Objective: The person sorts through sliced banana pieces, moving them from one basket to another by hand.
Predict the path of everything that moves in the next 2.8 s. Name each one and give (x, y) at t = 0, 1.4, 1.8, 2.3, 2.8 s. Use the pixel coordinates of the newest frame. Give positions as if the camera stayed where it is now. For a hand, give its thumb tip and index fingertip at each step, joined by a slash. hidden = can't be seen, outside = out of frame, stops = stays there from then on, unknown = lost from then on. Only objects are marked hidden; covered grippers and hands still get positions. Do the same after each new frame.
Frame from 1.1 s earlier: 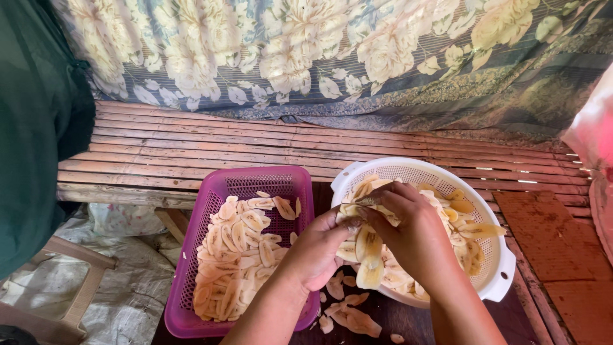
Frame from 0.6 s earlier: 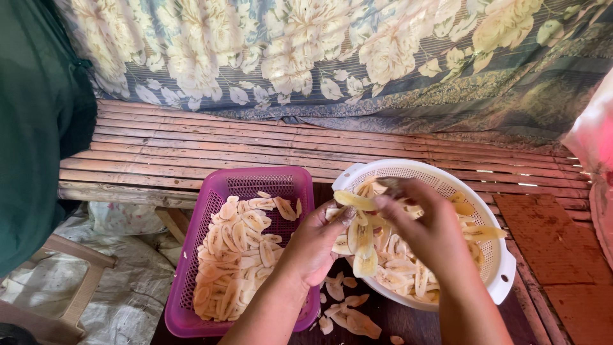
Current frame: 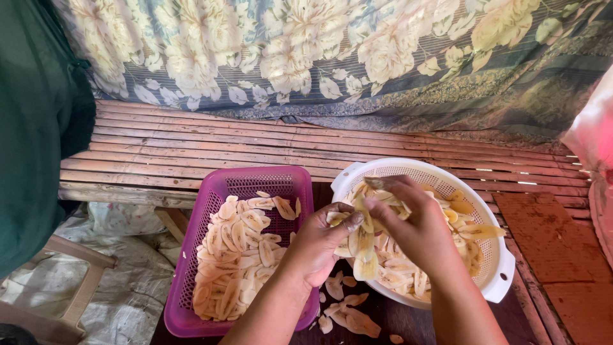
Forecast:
bunch of banana slices: (359, 237) (330, 202) (334, 205) (348, 215) (351, 219)
left hand: (358, 216)/(362, 216) (315, 200)/(309, 168) (328, 213)/(321, 172) (345, 218)/(337, 176) (349, 213)/(346, 180)
right hand: (372, 202)/(369, 192) (369, 217)/(372, 215) (394, 185)/(388, 175) (366, 222)/(365, 190) (365, 223)/(363, 206)

